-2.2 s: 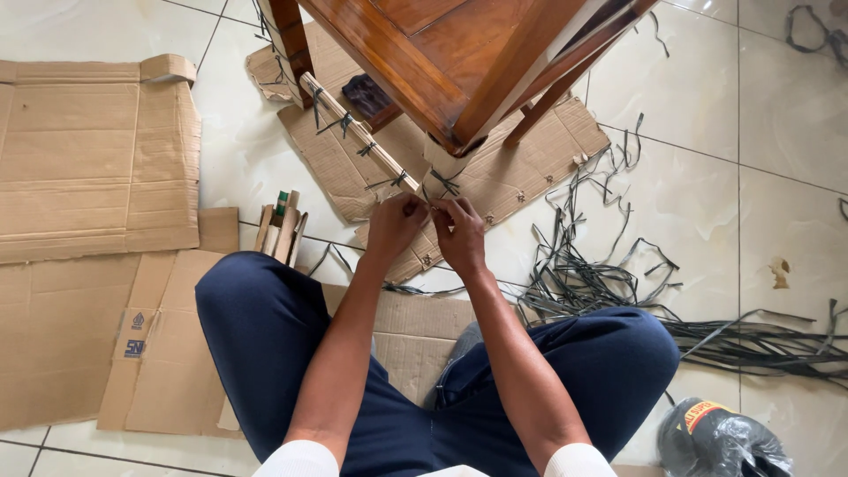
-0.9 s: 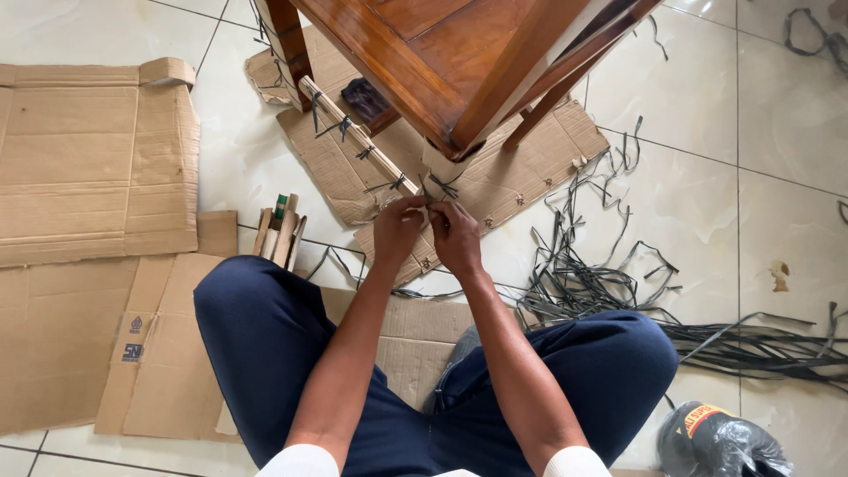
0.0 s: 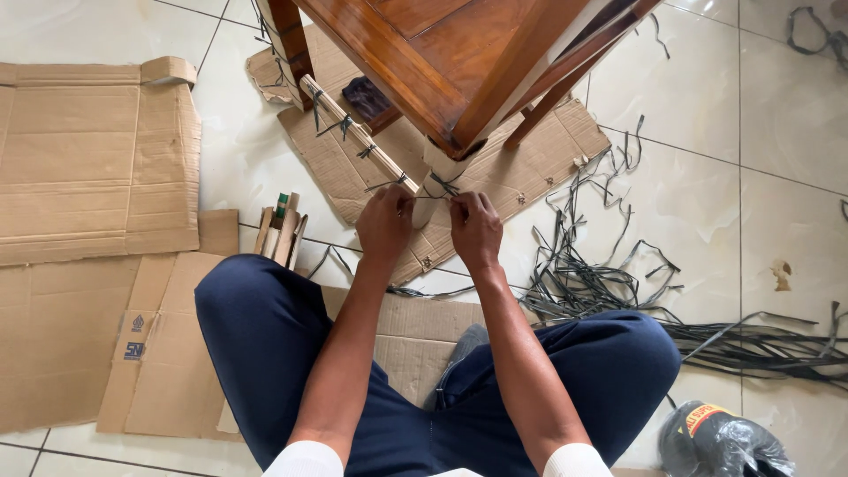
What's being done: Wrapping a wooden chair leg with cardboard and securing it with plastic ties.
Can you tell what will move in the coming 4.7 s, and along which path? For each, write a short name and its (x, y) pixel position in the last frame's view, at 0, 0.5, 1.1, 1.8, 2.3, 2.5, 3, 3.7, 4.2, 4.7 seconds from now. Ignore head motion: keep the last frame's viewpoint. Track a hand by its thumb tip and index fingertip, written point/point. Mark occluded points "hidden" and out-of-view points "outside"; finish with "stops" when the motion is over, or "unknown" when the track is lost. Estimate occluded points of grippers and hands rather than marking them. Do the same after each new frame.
left hand: (411, 201)/(406, 201) (404, 196)/(403, 194) (411, 216)/(422, 212) (425, 199)/(423, 204) stops
right hand: (453, 201)/(457, 200) (451, 197)/(459, 200) (440, 208)/(435, 199) (434, 209)/(434, 199) (432, 210)/(435, 202) (433, 210)/(435, 203) (434, 208)/(440, 210) (431, 209)/(433, 201) stops

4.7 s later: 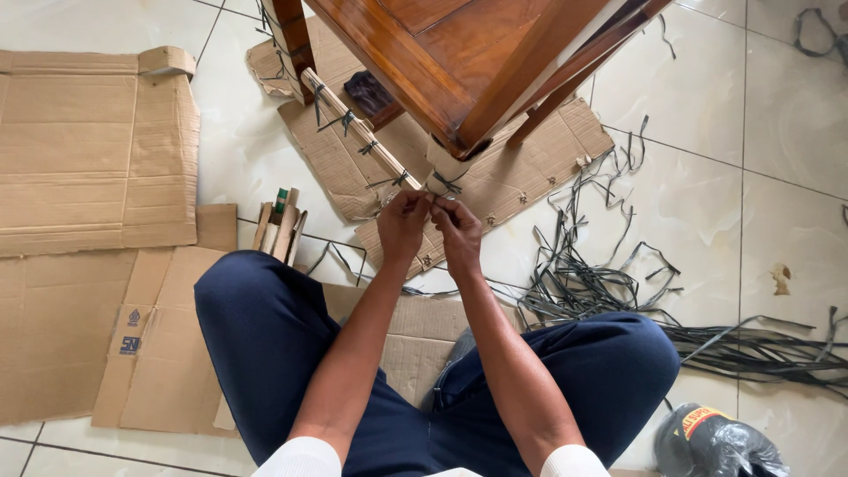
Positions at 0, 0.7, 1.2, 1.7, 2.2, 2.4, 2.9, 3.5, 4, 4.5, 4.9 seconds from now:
black plastic tie: (433, 199) (432, 198) (433, 200) (436, 204) (449, 210) stops
black plastic tie: hidden hidden hidden hidden hidden hidden hidden (556, 243) (498, 252) (459, 252) (430, 238)
left hand: (427, 197)/(427, 196) (420, 184)/(421, 189) (420, 185)/(424, 189) (423, 191)/(426, 192) (442, 227)/(442, 232) (464, 253)/(459, 255) (472, 291)/(468, 290) (468, 288)/(464, 287) (467, 269)/(464, 265) (457, 252)/(453, 251) (402, 218)/(404, 225)
right hand: (436, 207)/(434, 201) (440, 213)/(441, 215) (435, 219)/(435, 219) (435, 228)/(435, 227) (448, 244)/(450, 238) (465, 256)/(467, 250) (530, 254)/(540, 248) (548, 263)/(551, 254) (497, 248)/(500, 243) (462, 262)/(463, 263) (462, 254)/(463, 261)

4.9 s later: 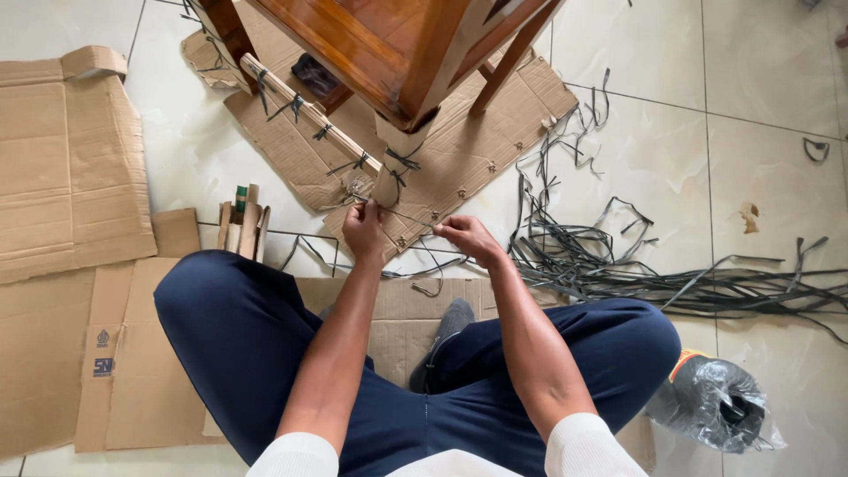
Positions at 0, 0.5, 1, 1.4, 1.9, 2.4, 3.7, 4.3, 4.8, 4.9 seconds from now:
black plastic tie: (401, 216) (418, 181) (397, 187) (402, 197) (409, 194) (409, 208) (410, 211) (407, 215) (404, 206) (407, 203)
left hand: (370, 199)/(374, 206) (362, 169)/(361, 161) (389, 174)/(387, 165) (383, 199)/(379, 201) (405, 200)/(400, 200) (410, 211)/(407, 212) (415, 220)/(411, 220) (405, 231)/(403, 220) (399, 203)/(405, 206) (406, 209)/(407, 205)
right hand: (435, 229)/(437, 236) (473, 179)/(471, 182) (410, 173)/(411, 168) (429, 194)/(428, 187) (441, 202)/(438, 207) (426, 220)/(424, 225) (416, 218)/(420, 214) (415, 221)/(409, 211) (409, 214)/(409, 211) (411, 215)/(413, 211)

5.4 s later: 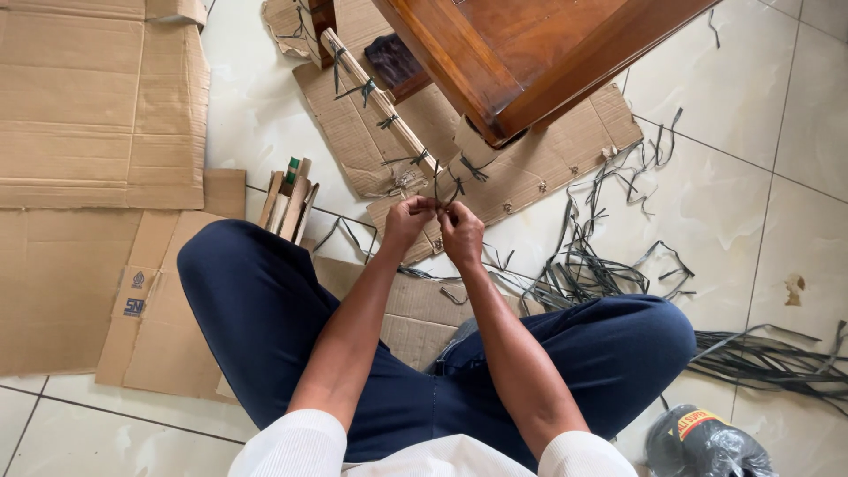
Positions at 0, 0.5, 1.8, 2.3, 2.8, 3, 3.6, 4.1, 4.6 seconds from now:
left hand: (433, 210)/(437, 204) (427, 210)/(422, 209) (418, 201)/(411, 204) (427, 218)/(432, 219) (422, 192)/(426, 195) (432, 201)/(431, 199) (436, 196)/(432, 197) (432, 193)/(436, 202) (432, 196)/(438, 202)

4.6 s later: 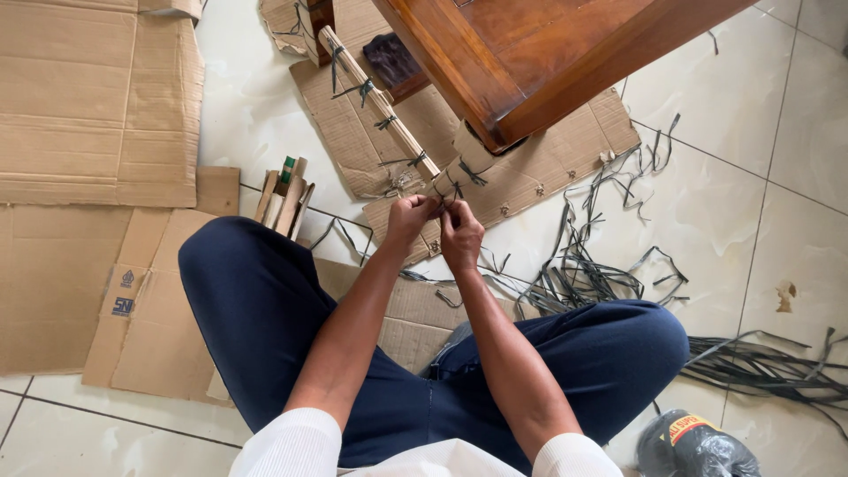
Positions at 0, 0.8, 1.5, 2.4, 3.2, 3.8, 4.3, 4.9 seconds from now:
black plastic tie: (452, 302) (452, 302) (452, 302) (452, 302) (455, 247) (457, 229) (454, 223) (451, 231)
left hand: (435, 196)/(440, 202) (433, 205)/(436, 197) (430, 202)/(430, 198) (436, 188)/(435, 181) (435, 218)/(429, 216) (444, 221)/(440, 217) (432, 209)/(424, 212) (443, 222)/(431, 222)
right hand: (445, 207)/(446, 204) (440, 212)/(438, 208) (449, 205)/(451, 200) (463, 207)/(465, 207) (458, 251)/(457, 248) (462, 222)/(462, 220) (473, 218)/(474, 220) (447, 226)/(445, 223)

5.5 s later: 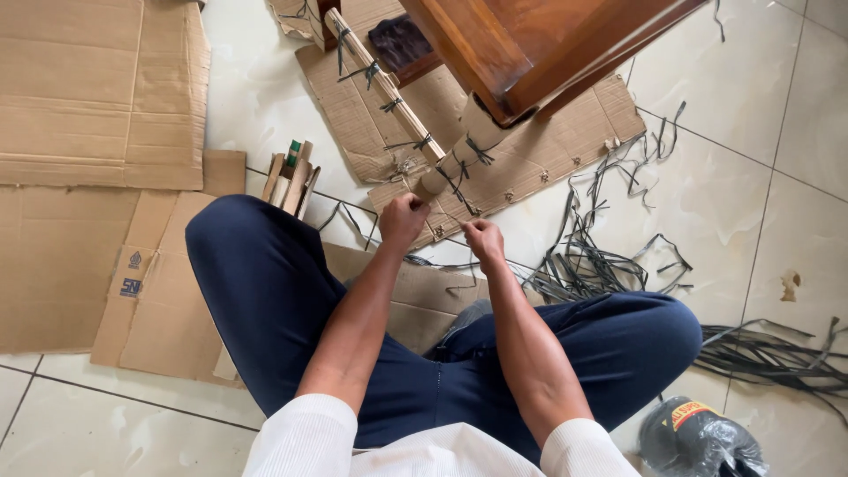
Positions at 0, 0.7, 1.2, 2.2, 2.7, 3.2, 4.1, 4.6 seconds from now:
black plastic tie: (447, 215) (444, 189) (419, 176) (421, 174) (427, 180) (437, 192) stops
left hand: (430, 205)/(422, 204) (413, 188)/(407, 179) (412, 191)/(411, 160) (422, 183)/(421, 187) (426, 189)/(426, 187) (438, 190)/(437, 194) (441, 197)/(435, 196) (437, 205)/(438, 199)
right hand: (462, 223)/(465, 232) (491, 191)/(492, 197) (453, 166)/(451, 167) (468, 175)/(468, 183) (462, 186)/(461, 185) (447, 195)/(449, 199) (443, 198)/(446, 202) (443, 189)/(447, 193)

